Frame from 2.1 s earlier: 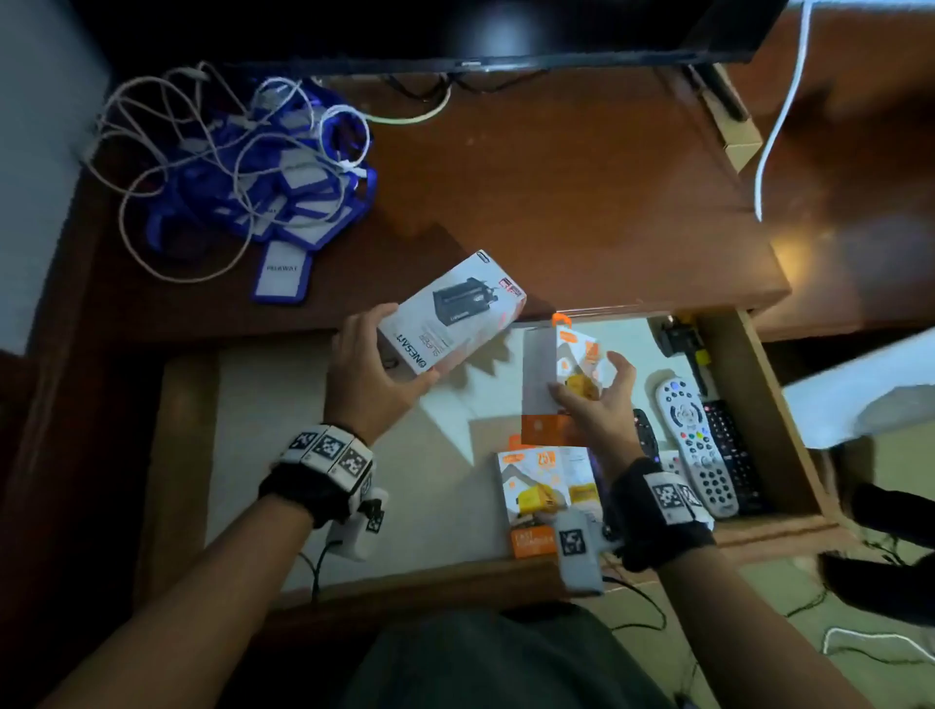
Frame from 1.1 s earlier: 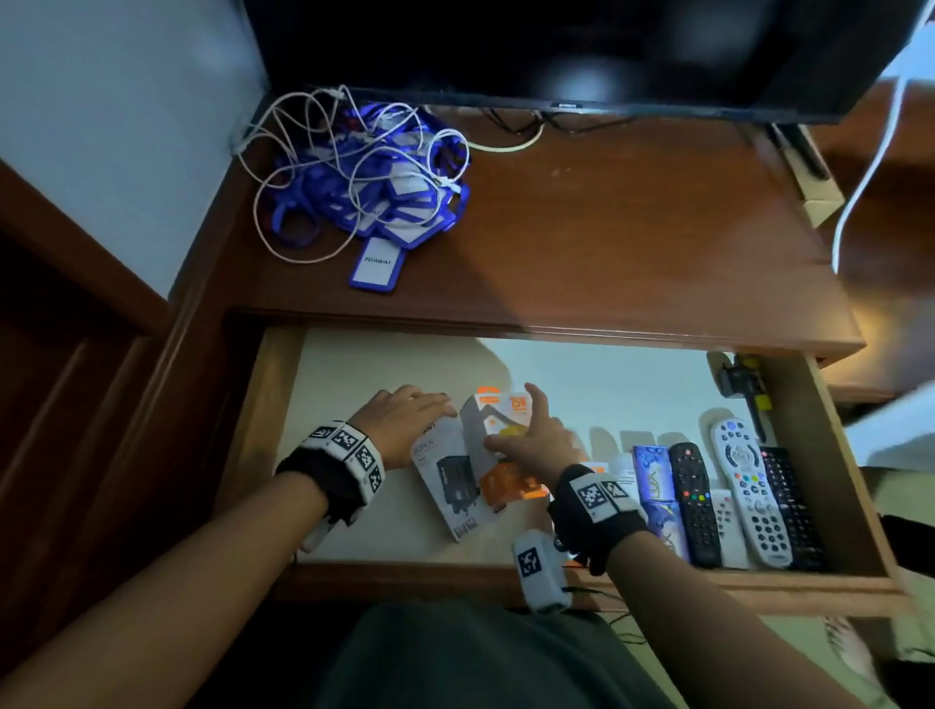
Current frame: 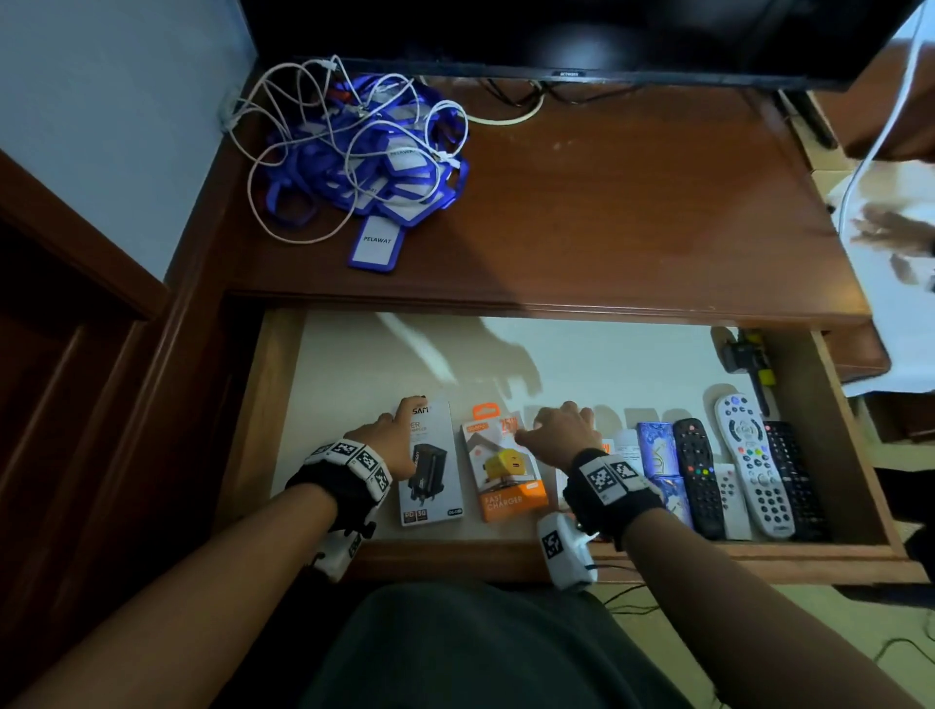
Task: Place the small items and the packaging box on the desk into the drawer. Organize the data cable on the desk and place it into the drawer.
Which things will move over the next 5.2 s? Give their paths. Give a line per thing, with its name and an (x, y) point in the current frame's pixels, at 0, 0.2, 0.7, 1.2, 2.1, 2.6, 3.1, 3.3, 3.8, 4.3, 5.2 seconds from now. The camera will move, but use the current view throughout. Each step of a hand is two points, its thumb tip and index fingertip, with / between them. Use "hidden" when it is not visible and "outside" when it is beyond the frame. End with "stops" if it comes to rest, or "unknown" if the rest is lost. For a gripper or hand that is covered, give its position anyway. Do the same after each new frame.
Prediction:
white ONESAM charger box: (430, 463) (434, 473) (460, 479) stops
orange and white charger box: (504, 465) (504, 466) (523, 488) stops
white data cable: (392, 161) (392, 161) (392, 161) (392, 161) (392, 161) (392, 161) (392, 161) (405, 164) (405, 160) (424, 179) (505, 203)
left hand: (410, 463)/(420, 397) (409, 469)/(421, 404) (457, 487)/(457, 413) (464, 491)/(443, 408) (463, 475)/(434, 421) (459, 458)/(449, 401) (402, 173)/(391, 138) (393, 176)/(357, 130) (397, 143)/(393, 143) (418, 165)/(424, 168) (387, 258)/(398, 264)
right hand: (519, 433)/(539, 430) (529, 449)/(549, 432) (522, 460)/(522, 431) (528, 457)/(526, 433) (539, 304)/(556, 281) (519, 260)/(552, 233) (517, 257)/(551, 231) (518, 258)/(552, 231) (518, 259)/(551, 232) (516, 261)/(551, 230) (630, 207)/(613, 212)

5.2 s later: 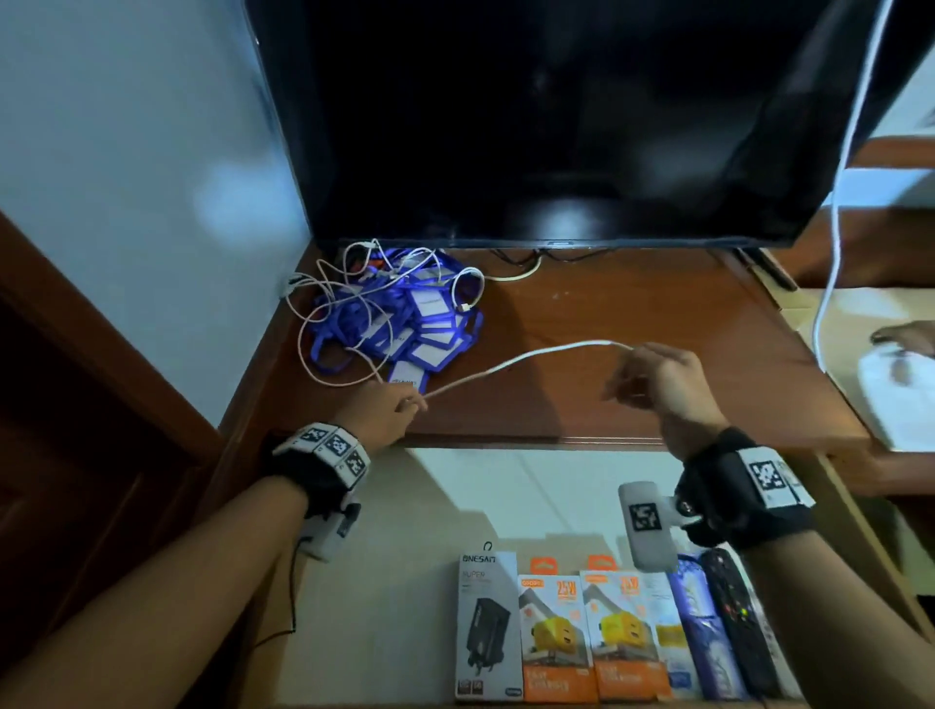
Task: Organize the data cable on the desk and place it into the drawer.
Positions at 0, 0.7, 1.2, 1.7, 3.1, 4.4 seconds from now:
white data cable: (519, 358) (493, 354) (538, 308) (519, 385) (480, 406) (487, 396)
left hand: (416, 405)/(426, 409) (475, 292)/(484, 292) (401, 348)/(397, 359) (362, 342)/(373, 354) (331, 364)/(331, 404) (457, 394)/(449, 449)
right hand: (625, 364)/(612, 368) (513, 341)/(521, 311) (579, 318)/(574, 342) (620, 357)/(609, 353) (557, 456)/(581, 466) (529, 368)/(552, 394)

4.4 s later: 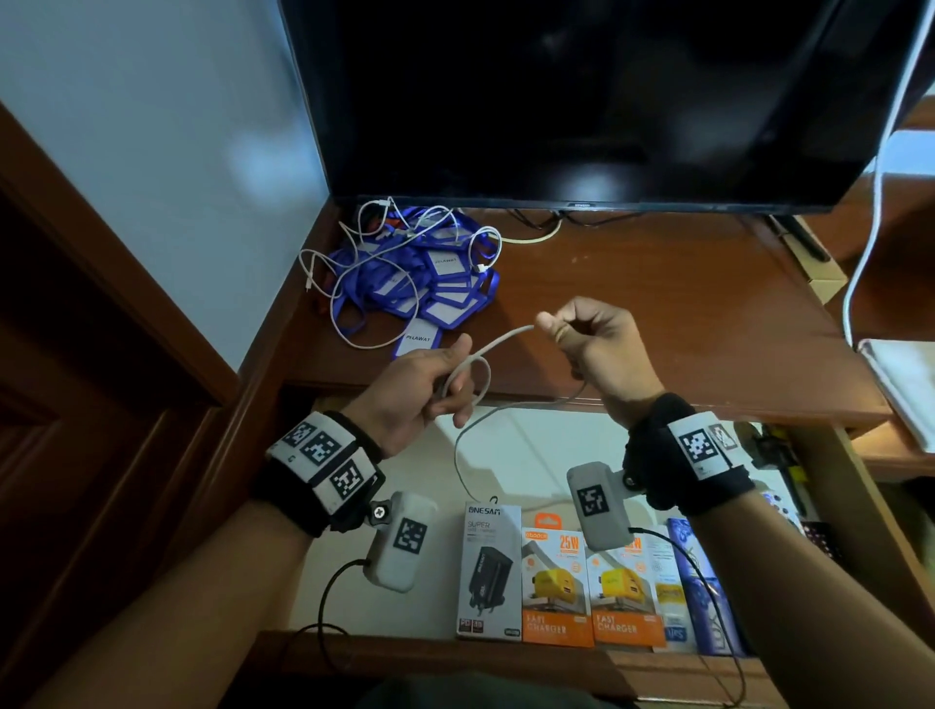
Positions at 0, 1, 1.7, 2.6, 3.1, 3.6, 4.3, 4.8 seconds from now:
white data cable: (497, 344) (426, 285) (441, 327) (479, 357) (406, 242) (399, 275) (477, 363) (395, 272)
left hand: (467, 337)/(457, 389) (364, 266)/(392, 281) (440, 292)/(456, 319) (477, 299)/(455, 341) (346, 210)/(364, 242) (386, 247)/(410, 274) (463, 338)/(467, 380) (356, 238)/(368, 275)
right hand: (540, 316)/(562, 343) (502, 358)/(522, 362) (451, 333)/(462, 359) (507, 340)/(530, 357) (538, 330)/(561, 349) (442, 394)/(464, 424) (501, 302)/(501, 342) (507, 358)/(527, 375)

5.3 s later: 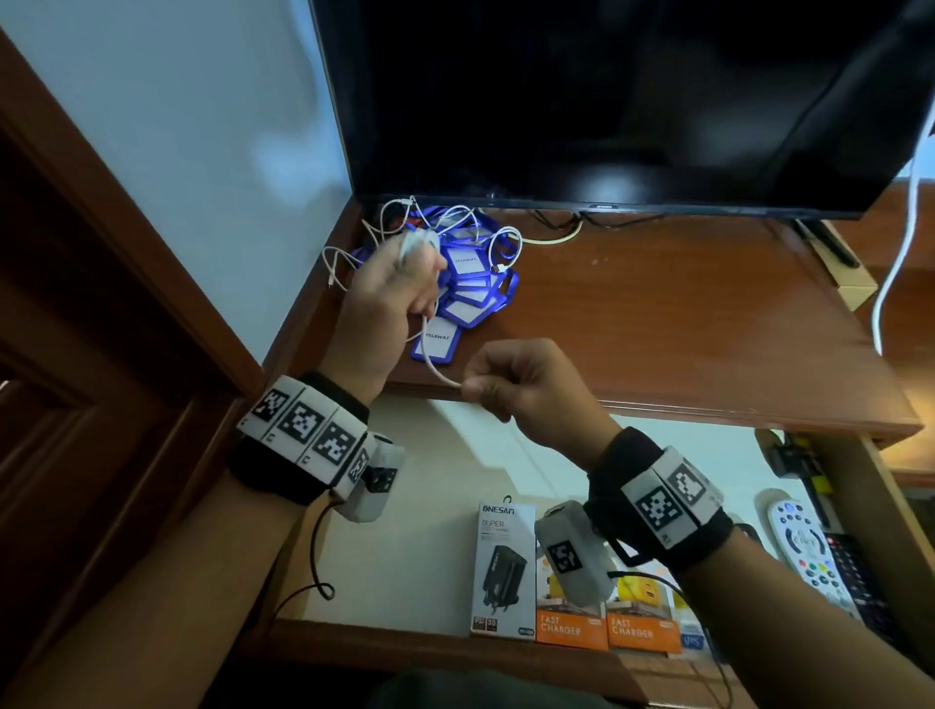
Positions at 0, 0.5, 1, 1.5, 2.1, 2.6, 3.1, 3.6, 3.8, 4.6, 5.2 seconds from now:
white data cable: (421, 263) (484, 359) (440, 310) (438, 296) (476, 436) (485, 430) (498, 460) (488, 444) (492, 415) (494, 414) (499, 410)
left hand: (423, 245)/(438, 282) (468, 321)/(472, 370) (418, 278)/(427, 310) (434, 286)/(451, 308) (493, 405)/(476, 441) (490, 410)/(478, 411) (486, 428)/(471, 425) (489, 428)/(464, 440) (479, 398)/(470, 412) (506, 428)/(502, 417) (507, 429)/(487, 404)
right hand: (462, 383)/(475, 397) (518, 312)/(523, 337) (535, 367)/(548, 375) (467, 414)/(469, 415) (486, 411)/(487, 403) (499, 397)/(509, 435) (489, 429)/(504, 457) (510, 420)/(513, 421) (505, 406)/(495, 408) (502, 418)/(506, 413) (507, 413)/(513, 414)

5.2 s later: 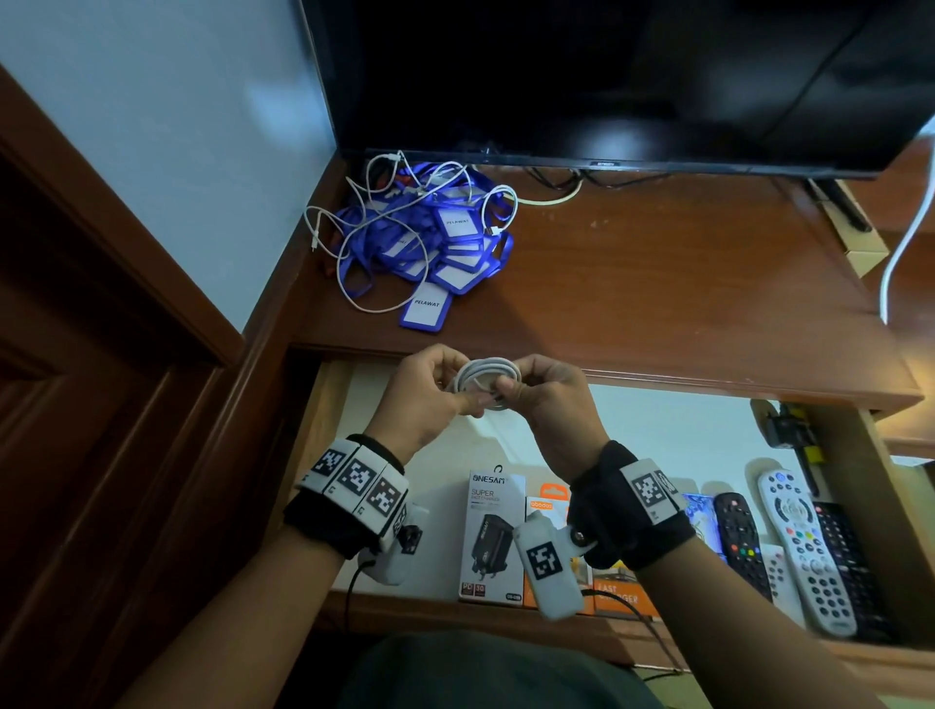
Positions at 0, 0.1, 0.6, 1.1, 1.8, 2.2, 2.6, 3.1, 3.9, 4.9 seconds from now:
white data cable: (486, 382) (486, 384) (502, 373) (495, 370) (492, 361) (484, 367) (501, 371) (498, 376) (499, 407) (518, 399)
left hand: (495, 401)/(475, 375) (494, 407)/(476, 372) (486, 398)/(489, 367) (479, 376)/(476, 358) (478, 390)/(477, 364) (463, 375)/(468, 358) (484, 387)/(489, 381) (482, 389)/(490, 381) (488, 422)/(485, 407) (509, 410)/(510, 407)
right hand: (495, 385)/(501, 385) (496, 390)/(502, 387) (504, 373)/(518, 371) (503, 383)/(506, 401) (522, 374)/(528, 374) (525, 386)/(525, 394) (517, 382)/(506, 395) (504, 383)/(496, 388) (508, 422)/(507, 421) (505, 402)/(504, 400)

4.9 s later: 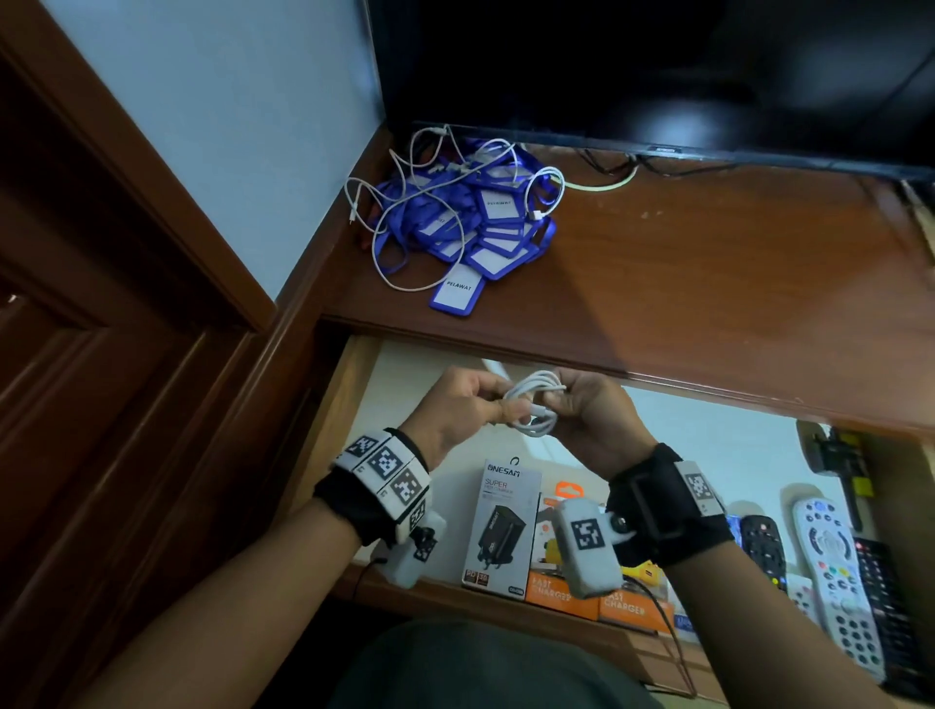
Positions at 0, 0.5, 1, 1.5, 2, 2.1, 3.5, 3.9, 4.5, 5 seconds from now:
white data cable: (533, 402) (522, 426) (404, 454) (355, 487) (359, 467) (359, 465) (344, 516) (344, 516) hidden hidden
white data cable: (413, 197) (413, 197) (413, 197) (413, 197) (396, 216) (399, 214) (494, 190) (582, 182) (672, 32) (573, 248)
left hand: (529, 406)/(531, 402) (524, 439)/(514, 432) (411, 475)/(402, 465) (378, 499)/(385, 479) (385, 481)/(388, 463) (385, 477)/(389, 463) (500, 241)/(481, 195) (477, 172)/(475, 178) (536, 71)/(519, 95) (623, 136)/(627, 133)
right hand: (525, 398)/(525, 395) (526, 428)/(530, 416) (464, 409)/(463, 404) (421, 318)/(424, 313) (410, 313)/(416, 292) (418, 308)/(421, 297) (520, 208)/(523, 217) (675, 185)/(682, 193) (783, 192)/(793, 179) (727, 132)/outside

